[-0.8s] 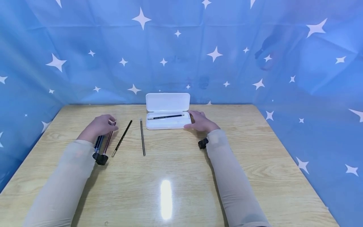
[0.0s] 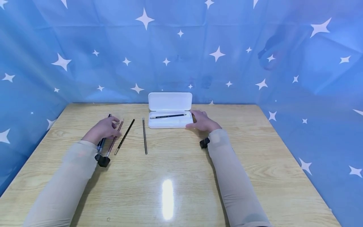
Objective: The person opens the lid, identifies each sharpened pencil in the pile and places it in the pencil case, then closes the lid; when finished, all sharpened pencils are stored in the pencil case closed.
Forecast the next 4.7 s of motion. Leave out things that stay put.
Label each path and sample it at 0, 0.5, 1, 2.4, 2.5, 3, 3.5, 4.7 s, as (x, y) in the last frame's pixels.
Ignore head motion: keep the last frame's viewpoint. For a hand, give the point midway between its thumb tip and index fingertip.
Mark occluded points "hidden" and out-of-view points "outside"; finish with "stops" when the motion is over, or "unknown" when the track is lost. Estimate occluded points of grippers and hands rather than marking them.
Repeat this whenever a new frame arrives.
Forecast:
red pencil: (115, 137) (117, 137) (115, 137) (115, 132) (115, 132) (116, 128) (118, 122) (120, 106)
left hand: (124, 128) (123, 127) (123, 128) (124, 123) (124, 122) (126, 119) (125, 112) (123, 99)

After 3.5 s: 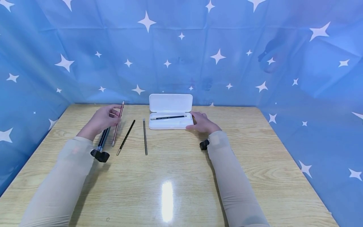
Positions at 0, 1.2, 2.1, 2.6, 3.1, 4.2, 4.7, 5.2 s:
red pencil: (119, 123) (121, 107) (124, 103) (131, 100) (139, 100) (148, 104) stops
left hand: (126, 112) (125, 100) (127, 97) (133, 95) (142, 95) (152, 98) stops

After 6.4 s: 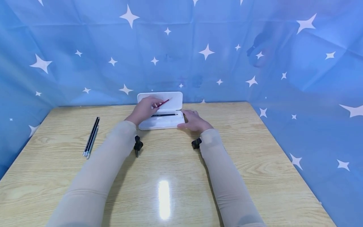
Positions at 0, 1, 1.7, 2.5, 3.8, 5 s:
red pencil: (158, 106) (162, 117) (159, 117) stops
light blue pencil: (93, 141) (93, 141) (93, 141) (93, 141) (93, 141) (100, 144)
left hand: (166, 106) (164, 114) (143, 105) (118, 105) (105, 117) (110, 134)

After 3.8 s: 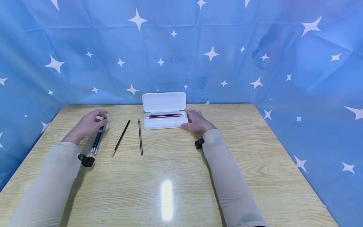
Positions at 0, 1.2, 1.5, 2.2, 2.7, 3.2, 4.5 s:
light blue pencil: (100, 139) (107, 141) (108, 141) (108, 142) (107, 139) (108, 133) (113, 121)
left hand: (112, 115) (116, 132) (116, 136) (116, 137) (116, 134) (116, 128) (118, 116)

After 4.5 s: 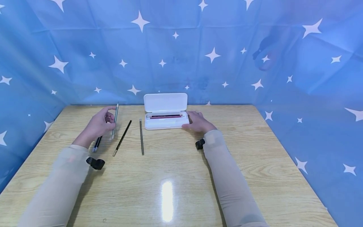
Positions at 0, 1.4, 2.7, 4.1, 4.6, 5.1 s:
light blue pencil: (115, 121) (122, 108) (140, 104) (154, 108) (161, 111) (165, 118)
left hand: (120, 116) (126, 106) (144, 100) (159, 107) (165, 113) (164, 114)

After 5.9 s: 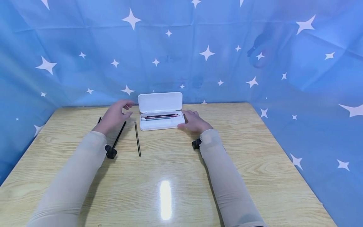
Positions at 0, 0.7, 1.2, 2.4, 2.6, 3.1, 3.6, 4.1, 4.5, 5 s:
black striped pencil: (96, 135) (96, 135) (96, 135) (98, 138) (100, 138) stops
left hand: (137, 108) (118, 108) (107, 111) (113, 114) (113, 118) (113, 130) stops

